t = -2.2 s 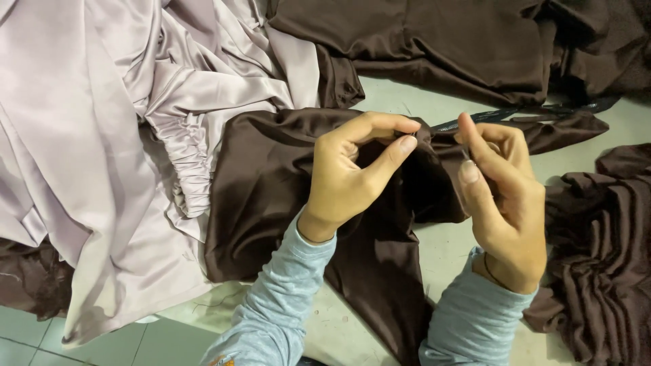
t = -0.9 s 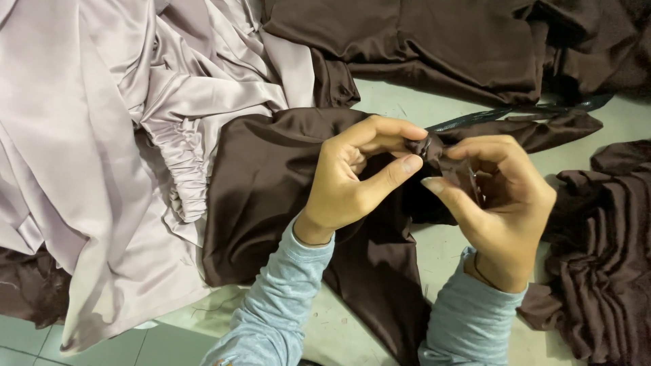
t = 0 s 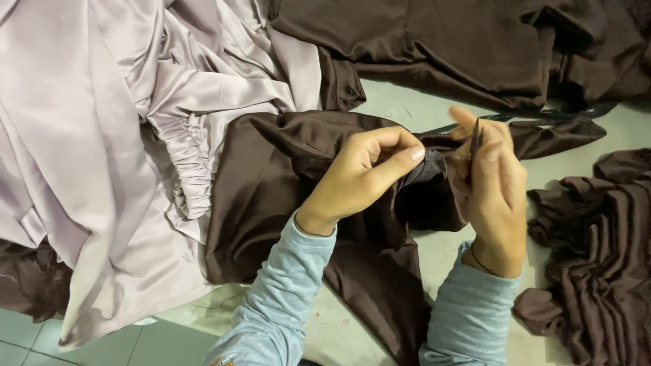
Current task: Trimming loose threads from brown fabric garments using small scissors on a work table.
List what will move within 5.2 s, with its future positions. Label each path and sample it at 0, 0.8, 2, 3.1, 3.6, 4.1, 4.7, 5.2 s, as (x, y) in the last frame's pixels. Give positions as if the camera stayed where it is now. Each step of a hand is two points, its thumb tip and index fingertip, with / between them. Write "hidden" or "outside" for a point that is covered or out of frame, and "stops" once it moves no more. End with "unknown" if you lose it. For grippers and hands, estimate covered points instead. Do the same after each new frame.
small red-handled thread snips: (476, 145) (484, 160) (494, 159) (566, 150) (560, 145) (540, 142) (541, 139) (463, 160)
brown satin garment: (361, 207) (361, 208) (359, 208) (367, 200) (363, 199) (363, 186) (368, 183) (373, 184)
left hand: (423, 151)/(421, 167) (402, 128)/(408, 145) (411, 148)/(386, 155) (364, 115)/(354, 133) (371, 142)/(377, 119) (350, 113)/(354, 112) (350, 89)/(357, 74) (341, 81)/(343, 86)
right hand: (495, 142)/(458, 110) (425, 184)/(452, 135) (473, 141)/(461, 156) (547, 152)/(536, 159) (549, 130)/(528, 138) (529, 110)/(508, 108) (543, 114)/(516, 131) (404, 167)/(426, 135)

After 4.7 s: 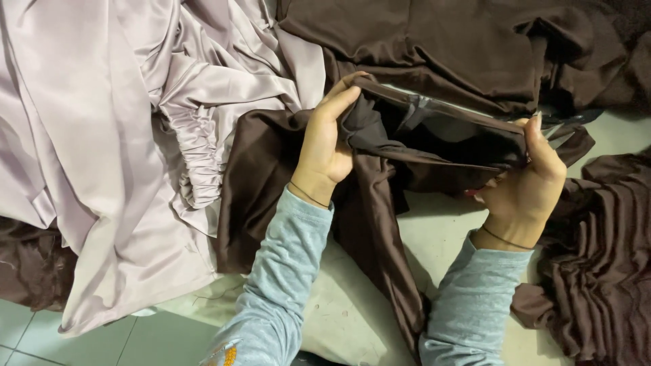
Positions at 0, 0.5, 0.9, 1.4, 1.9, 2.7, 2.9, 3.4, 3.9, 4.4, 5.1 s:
small red-handled thread snips: (535, 138) (462, 157) (453, 150) (458, 158) (468, 151) (457, 159) (457, 159) (455, 158) (478, 145) (454, 160) (452, 159)
brown satin garment: (371, 178) (376, 179) (373, 182) (377, 180) (375, 183) (378, 188) stops
left hand: (356, 88)/(363, 74) (347, 80)/(350, 85) (359, 106)/(333, 96) (400, 106)/(397, 117) (410, 112)/(416, 125) (427, 134)/(431, 144) (428, 136)/(436, 146) (428, 135)/(433, 148) (423, 132)/(425, 144) (420, 129)/(424, 144) (429, 131)/(434, 148)
right hand: (537, 114)/(512, 130) (406, 163)/(428, 133) (417, 139)/(421, 135) (436, 135)/(425, 129) (457, 142)/(465, 106) (433, 150)/(455, 128) (433, 153)/(452, 134) (431, 157)/(451, 133) (471, 145)/(478, 125) (432, 155)/(456, 135) (432, 157)/(455, 138)

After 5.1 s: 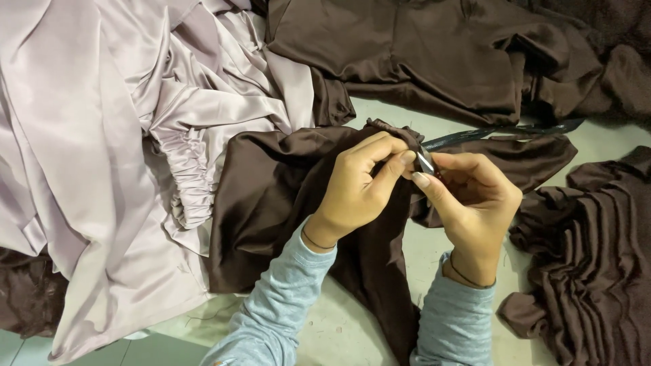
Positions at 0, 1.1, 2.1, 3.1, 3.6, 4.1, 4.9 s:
small red-handled thread snips: (434, 174) (464, 181) (461, 192) (447, 196) (452, 192) (450, 197) (453, 191)
left hand: (410, 149)/(416, 165) (414, 159)/(422, 171) (404, 176)/(400, 186) (405, 174)/(415, 176) (402, 165)/(414, 167) (408, 174)/(419, 174) (406, 174)/(414, 163)
right hand: (415, 172)/(437, 154) (423, 165)/(435, 159) (422, 185)/(429, 188) (419, 200)/(441, 176) (427, 192)/(448, 174) (422, 190)/(439, 180) (427, 185)/(447, 173)

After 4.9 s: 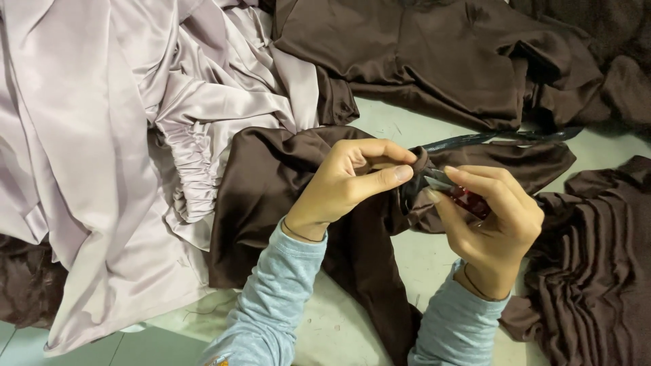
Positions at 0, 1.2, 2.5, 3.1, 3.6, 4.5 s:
small red-handled thread snips: (456, 191) hidden (458, 162) (438, 165) (449, 160) (473, 171)
brown satin garment: (364, 208) (366, 200) (367, 202) (363, 205) (344, 189) (356, 189)
left hand: (410, 173)/(418, 162) (350, 145)/(343, 150) (326, 140)/(309, 134) (389, 136)/(382, 141) (283, 92)/(297, 94) (308, 92)/(319, 96)
right hand: (429, 184)/(451, 173) (398, 197)/(400, 159) (442, 154)/(437, 162) (400, 169)/(408, 151) (433, 172)/(447, 153) (469, 163)/(455, 169)

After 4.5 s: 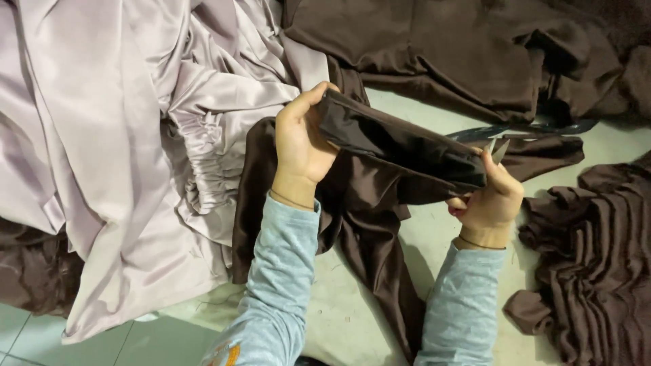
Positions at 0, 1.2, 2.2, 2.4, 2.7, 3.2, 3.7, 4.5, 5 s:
small red-handled thread snips: (490, 165) (496, 188) (482, 188) (475, 184) (471, 180) (473, 180) (480, 181) (502, 154) (526, 178)
brown satin garment: (371, 183) (382, 202) (378, 199) (376, 199) (377, 200) (381, 199) (383, 199) (384, 197) (386, 194)
left hand: (324, 84)/(335, 88) (436, 154)/(442, 159) (428, 148)/(431, 145) (429, 149)/(433, 145) (430, 152)/(439, 148) (435, 155)/(446, 148) (407, 129)/(413, 124) (387, 123)/(396, 122) (387, 120)/(395, 119)
right hand: (486, 157)/(472, 163) (431, 188)/(468, 156) (451, 186)/(475, 150) (443, 177)/(471, 160) (441, 171)/(468, 156) (446, 168)/(467, 158) (427, 190)/(445, 185) (501, 143)/(476, 150) outside/(634, 260)

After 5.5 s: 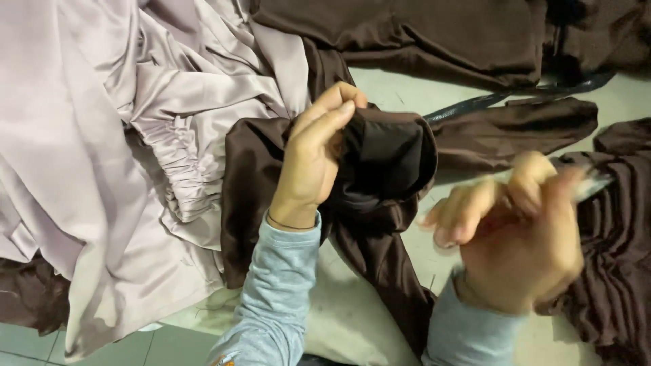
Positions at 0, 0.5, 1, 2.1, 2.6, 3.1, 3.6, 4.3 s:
small red-handled thread snips: (559, 198) (459, 176) (467, 173) (442, 190) (436, 188) (449, 186) (531, 168) (440, 195)
brown satin garment: (366, 188) (354, 194) (358, 195) (352, 202) (351, 204) (350, 207) (352, 213) (349, 207)
left hand: (352, 104)/(360, 112) (373, 120)/(373, 145) (393, 152)/(407, 124) (398, 175)/(429, 140) (399, 175)/(431, 139) (399, 176)/(432, 137) (394, 176)/(433, 139) (393, 184)/(442, 135)
right hand: (578, 169)/(513, 217) (428, 172)/(451, 154) (445, 164)/(467, 150) (433, 180)/(440, 180) (423, 182)/(434, 176) (434, 185)/(449, 170) (514, 162)/(538, 140) (427, 192)/(441, 182)

